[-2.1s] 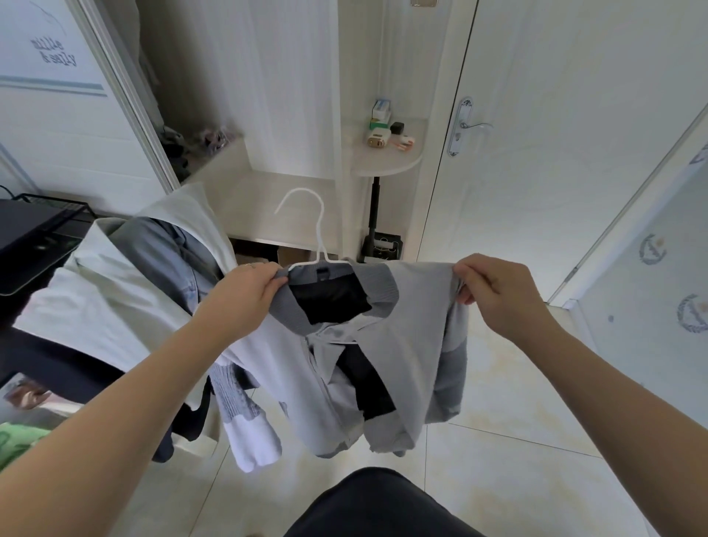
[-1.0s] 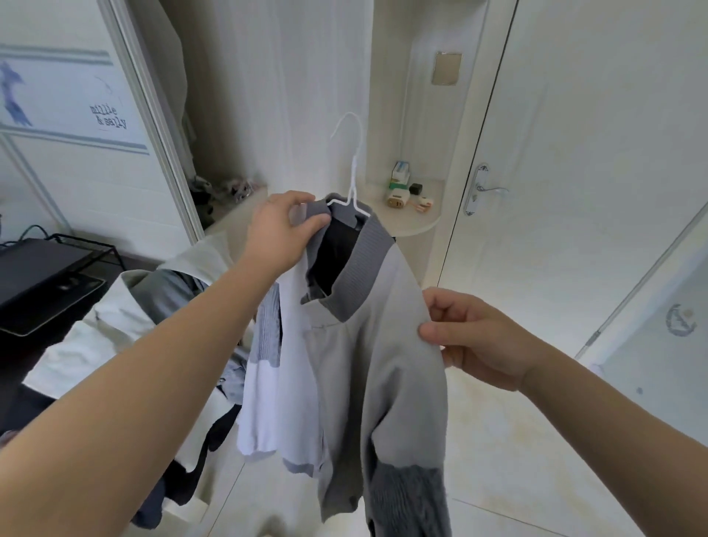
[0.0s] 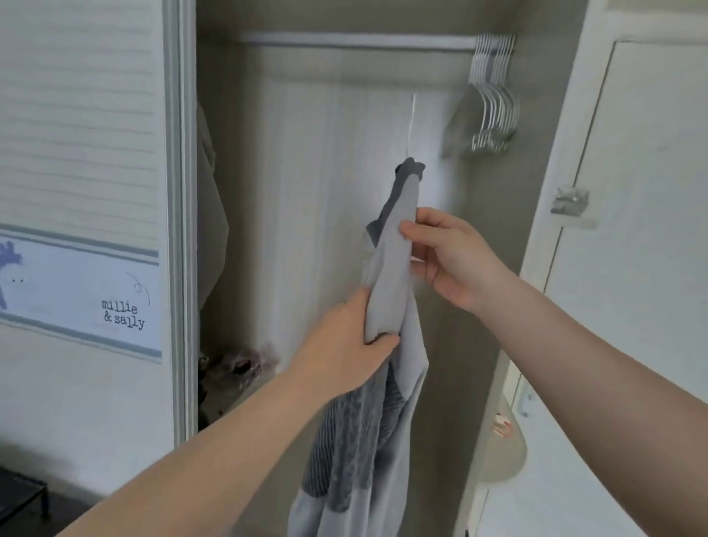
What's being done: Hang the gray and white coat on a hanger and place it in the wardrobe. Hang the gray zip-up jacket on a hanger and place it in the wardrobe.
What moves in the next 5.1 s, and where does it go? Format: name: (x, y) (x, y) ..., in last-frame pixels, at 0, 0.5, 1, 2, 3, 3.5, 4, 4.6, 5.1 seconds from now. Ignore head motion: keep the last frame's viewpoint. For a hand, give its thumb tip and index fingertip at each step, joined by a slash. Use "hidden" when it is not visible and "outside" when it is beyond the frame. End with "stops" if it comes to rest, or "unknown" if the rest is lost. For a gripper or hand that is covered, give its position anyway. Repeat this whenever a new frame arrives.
gray and white coat: (376, 360) (345, 215) (338, 179) (313, 204) (216, 178) (233, 180) (233, 180) hidden hidden
white wire hanger: (409, 150) (384, 43) (383, 51) (330, 67) (212, 63) (213, 61) (213, 61) hidden hidden
left hand: (399, 333)/(382, 309) (337, 178)/(329, 173) (322, 142)/(323, 138) (283, 171)/(281, 167) (203, 149)/(202, 140) (207, 167)/(200, 148) (2, 186)/outside unknown
right hand: (401, 230)/(393, 222) (376, 98)/(373, 96) (370, 85)/(370, 81) (327, 112)/(329, 115) (203, 95)/(202, 102) (229, 98)/(227, 79) (74, 97)/(67, 25) unknown

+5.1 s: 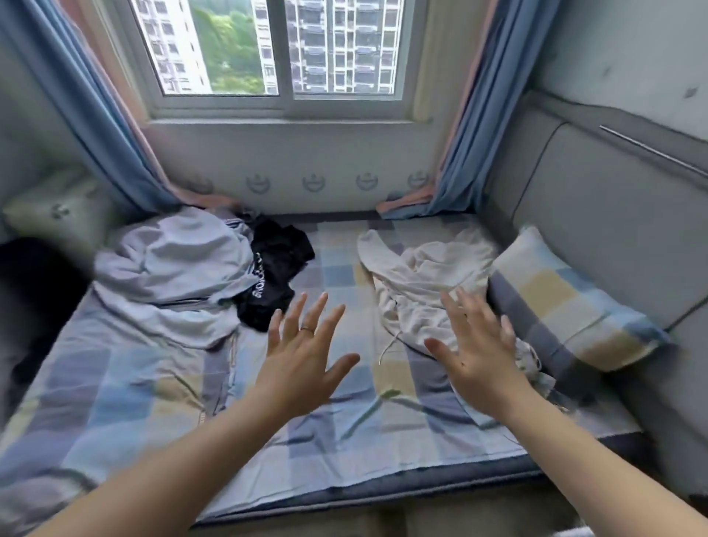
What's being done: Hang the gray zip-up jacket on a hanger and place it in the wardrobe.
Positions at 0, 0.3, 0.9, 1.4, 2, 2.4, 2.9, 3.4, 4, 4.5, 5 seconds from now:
gray zip-up jacket: (177, 257) (177, 257) (177, 257) (177, 257) (189, 267) (190, 277) (217, 326) (261, 375) (254, 375) (255, 381) (253, 371)
left hand: (354, 351)/(338, 304) (326, 326)/(309, 295) (238, 351)/(226, 341) (226, 307)/(213, 291) (217, 304)/(219, 309) (215, 307)/(218, 313) (231, 393)/(232, 402) (314, 443)/(315, 444) (240, 368)/(231, 356) (224, 359)/(214, 352) (233, 353)/(242, 347)
right hand: (433, 336)/(441, 291) (387, 297)/(386, 274) (281, 313)/(283, 295) (235, 303)/(235, 287) (231, 304)/(237, 288) (235, 303)/(231, 296) (281, 369)/(279, 372) (355, 421)/(347, 423) (271, 352)/(267, 335) (240, 345)/(240, 323) (266, 356)/(250, 351)

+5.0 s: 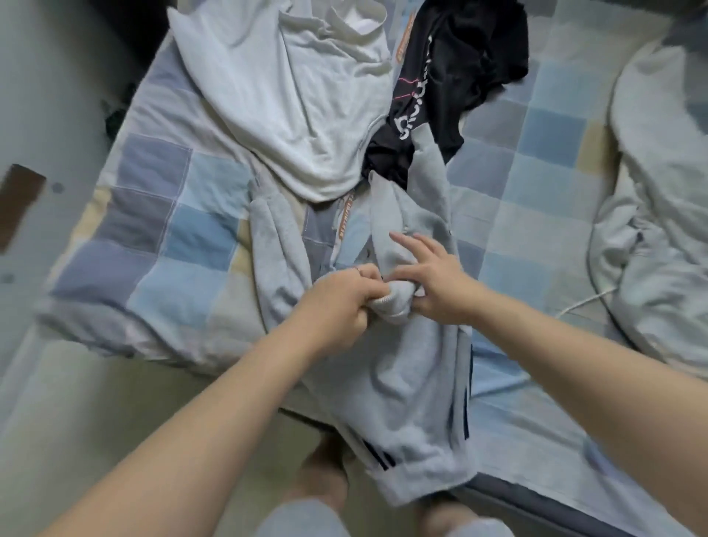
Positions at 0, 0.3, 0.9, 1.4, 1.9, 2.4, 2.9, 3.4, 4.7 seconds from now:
gray zip-up jacket: (382, 343) outside hidden hidden hidden hidden hidden hidden hidden
left hand: (357, 312)/(380, 313) (357, 400)/(416, 360) unknown
right hand: (408, 302)/(383, 277) (650, 522)/outside unknown

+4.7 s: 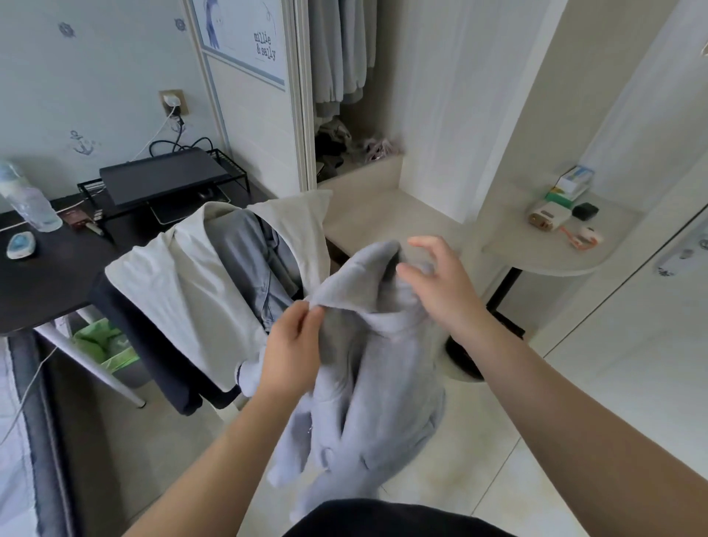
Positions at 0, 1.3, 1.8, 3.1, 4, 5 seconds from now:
gray zip-up jacket: (371, 376) (359, 354) (312, 408) (326, 373) (309, 430) (332, 387)
left hand: (317, 304)/(309, 333) (308, 334)/(306, 328) (313, 307)/(321, 324) (295, 368)/(295, 382) (288, 372)/(329, 372) (318, 348)/(299, 332)
right hand: (402, 264)/(403, 247) (392, 299)/(380, 300) (342, 358)/(342, 301) (360, 300)/(339, 302) (344, 355)/(317, 355) (300, 306)/(287, 310)

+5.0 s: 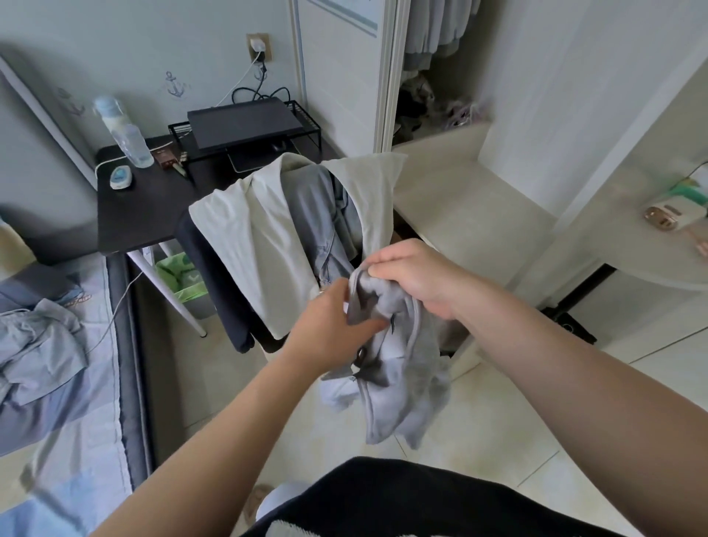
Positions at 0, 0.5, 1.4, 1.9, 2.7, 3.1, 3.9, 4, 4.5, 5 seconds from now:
gray zip-up jacket: (393, 360) (388, 344) (376, 390) (368, 350) (396, 325) (414, 238) outside outside outside outside
left hand: (384, 318)/(365, 299) (347, 274)/(356, 283) (330, 365)/(314, 367) (319, 283)/(338, 295) (347, 228)/(362, 247) (422, 124)/(435, 145) outside outside outside outside
right hand: (371, 272)/(358, 275) (426, 314)/(434, 309) (411, 301)/(397, 326) (434, 345)/(430, 339) (459, 287)/(436, 281) (496, 218)/(494, 223) outside outside unknown

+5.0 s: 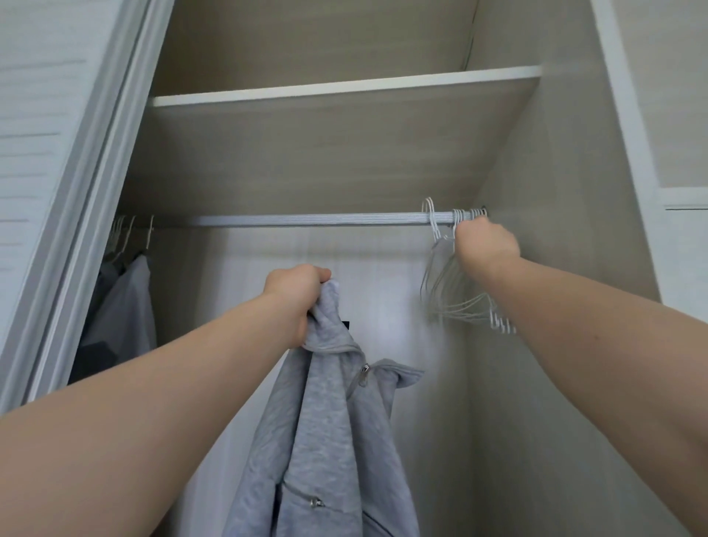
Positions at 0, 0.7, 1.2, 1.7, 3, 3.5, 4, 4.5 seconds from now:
gray zip-up jacket: (326, 432) (304, 453) (288, 447) (290, 479) hidden hidden hidden hidden
white wire hanger: hidden hidden (466, 262) (456, 234) hidden hidden hidden hidden
left hand: (328, 272)/(326, 280) (319, 286)/(313, 295) (306, 277)/(299, 288) (303, 280)/(302, 300) unknown
right hand: (478, 241)/(471, 234) (486, 253)/(474, 251) (480, 241)/(482, 236) (489, 222)/(489, 223) unknown

